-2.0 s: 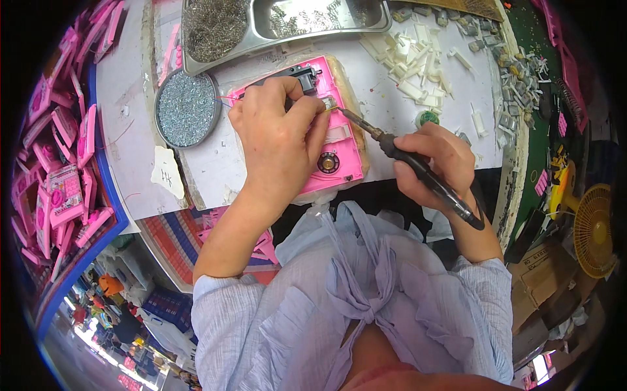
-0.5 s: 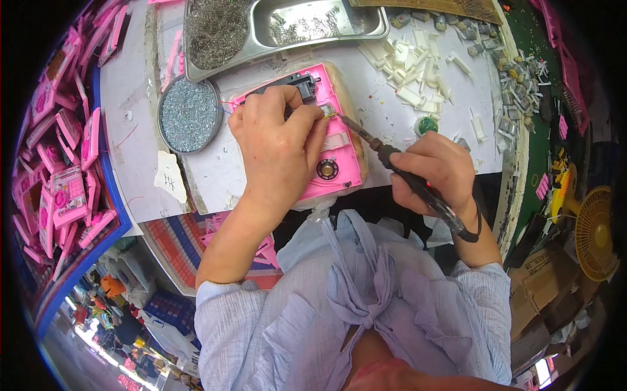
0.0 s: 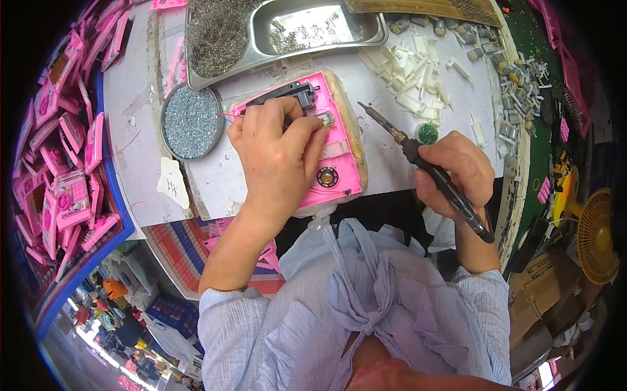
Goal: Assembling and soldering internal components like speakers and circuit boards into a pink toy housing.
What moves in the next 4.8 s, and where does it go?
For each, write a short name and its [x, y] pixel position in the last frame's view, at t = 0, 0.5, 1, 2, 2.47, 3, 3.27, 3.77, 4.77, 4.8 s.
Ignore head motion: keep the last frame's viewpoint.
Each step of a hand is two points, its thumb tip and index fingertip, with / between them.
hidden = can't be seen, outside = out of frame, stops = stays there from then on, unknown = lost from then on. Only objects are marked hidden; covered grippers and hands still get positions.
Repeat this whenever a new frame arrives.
black soldering iron: [428, 167] [414, 163] [412, 166] [415, 159] [413, 160] [410, 162] [408, 163] [415, 156] [422, 157] [420, 157]
right hand: [414, 166]/[422, 147] [398, 162]/[404, 141] [396, 164]/[399, 144] [399, 159]/[396, 140] [399, 161]/[398, 141] [396, 162]/[395, 143] [393, 162]/[391, 144] [398, 157]/[396, 133] [405, 159]/[406, 136] [404, 159]/[405, 136]

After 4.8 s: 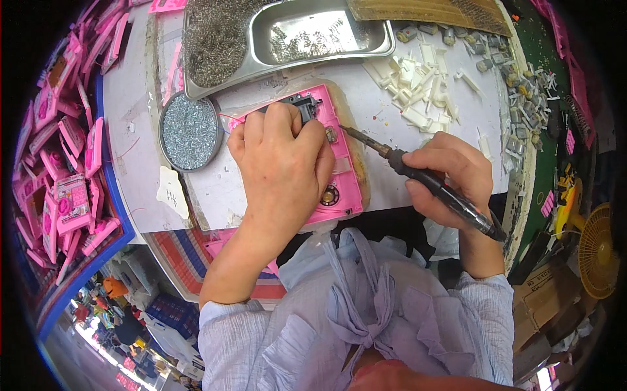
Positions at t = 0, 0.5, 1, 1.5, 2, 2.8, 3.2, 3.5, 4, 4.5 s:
black soldering iron: [425, 178] [418, 178] [420, 177] [425, 179] [430, 179] [419, 190] [416, 187] [417, 187] [430, 186] [430, 187]
right hand: [408, 179]/[410, 156] [403, 179]/[400, 159] [407, 181]/[404, 158] [409, 181]/[411, 159] [411, 179]/[415, 156] [403, 189]/[403, 172] [401, 189]/[399, 169] [401, 188]/[401, 168] [416, 190]/[420, 167] [415, 189]/[420, 167]

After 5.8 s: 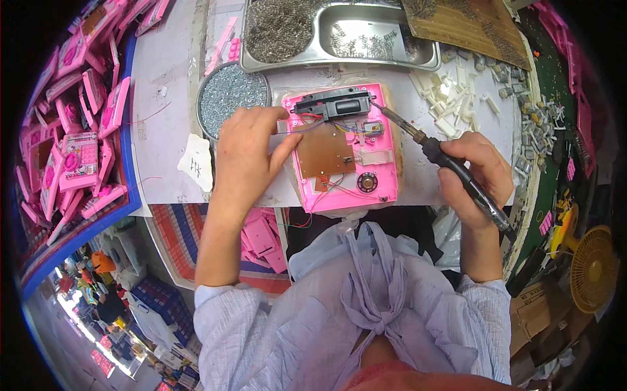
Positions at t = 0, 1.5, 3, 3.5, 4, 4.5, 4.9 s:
black soldering iron: [447, 162] [363, 97] [412, 172] [411, 176] [420, 173] [412, 166] [413, 165]
left hand: [291, 138]/[281, 124] [326, 118]/[333, 118] [331, 128]/[324, 124] stops
right hand: [438, 171]/[447, 144] [343, 112]/[330, 60] [394, 169]/[395, 151] [395, 173]/[390, 159] [402, 171]/[401, 151] [396, 164]/[390, 151] [395, 162]/[390, 144]

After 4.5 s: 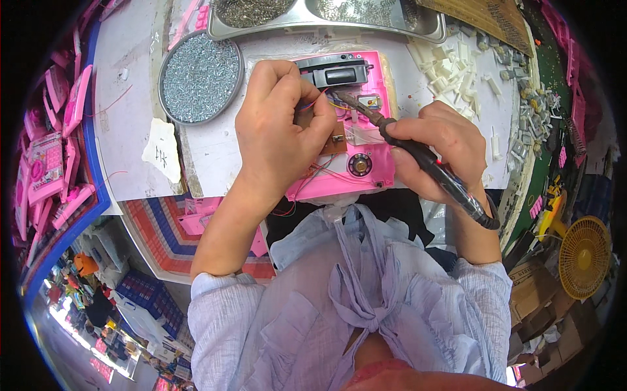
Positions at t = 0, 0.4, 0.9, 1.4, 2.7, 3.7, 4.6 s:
black soldering iron: [416, 150] [417, 148] [437, 160] [449, 155] [467, 163] [442, 182] [450, 189]
left hand: [320, 100]/[310, 97] [316, 97]/[310, 95] [319, 98]/[310, 97] [317, 99]/[307, 96] [346, 138]/[347, 127] [344, 153]/[346, 142] [343, 154]/[353, 146]
right hand: [396, 146]/[392, 131] [394, 143]/[393, 123] [417, 155]/[423, 137] [431, 154]/[442, 132] [452, 168]/[464, 143] [426, 188]/[422, 167] [437, 193]/[435, 174]

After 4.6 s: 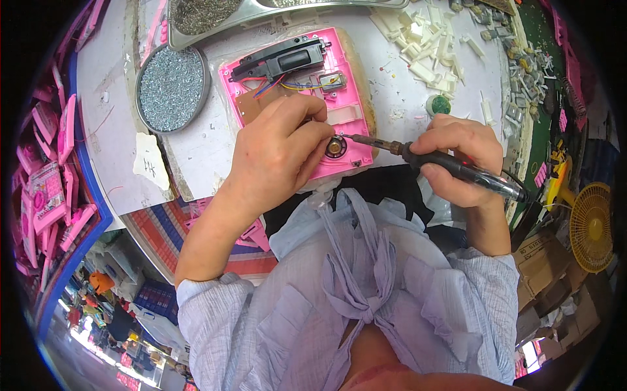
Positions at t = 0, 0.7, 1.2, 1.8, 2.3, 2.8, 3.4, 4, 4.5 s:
black soldering iron: [435, 160] [434, 160] [524, 158] hidden hidden hidden hidden hidden hidden
left hand: [319, 139]/[326, 128] [321, 140]/[330, 130] [312, 143]/[319, 129] [283, 142]/[295, 125] [302, 146]/[311, 128] [309, 93]/[315, 74] [308, 86]/[307, 74] [317, 91]/[321, 73] [307, 93]/[310, 78]
right hand: [422, 167]/[416, 146] [413, 166]/[409, 142] [526, 159]/[527, 136] [578, 120]/[575, 113] [337, 159]/[350, 145] [351, 85]/[368, 82] [341, 74]/[360, 71] [350, 86]/[359, 84] [334, 84]/[339, 82]

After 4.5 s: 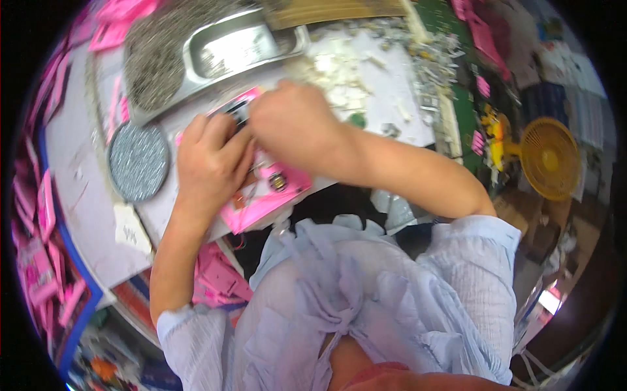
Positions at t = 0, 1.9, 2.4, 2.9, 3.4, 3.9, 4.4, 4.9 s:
pink plastic back cover: hidden [263, 132] [242, 162] stops
left hand: [249, 144]/[249, 132] [242, 154]/[221, 110] [225, 181]/[186, 148] [233, 194]/[201, 166] [150, 172]/[144, 172] [148, 161]/[145, 164] [197, 148]/[187, 159] [146, 173]/[141, 174]
right hand: [268, 132]/[271, 129] [340, 131]/[338, 79] [296, 172]/[281, 137] [300, 175]/[276, 143] [177, 138]/[182, 131] [135, 127]/[143, 118] [256, 89]/[255, 81] [168, 118]/[165, 113]

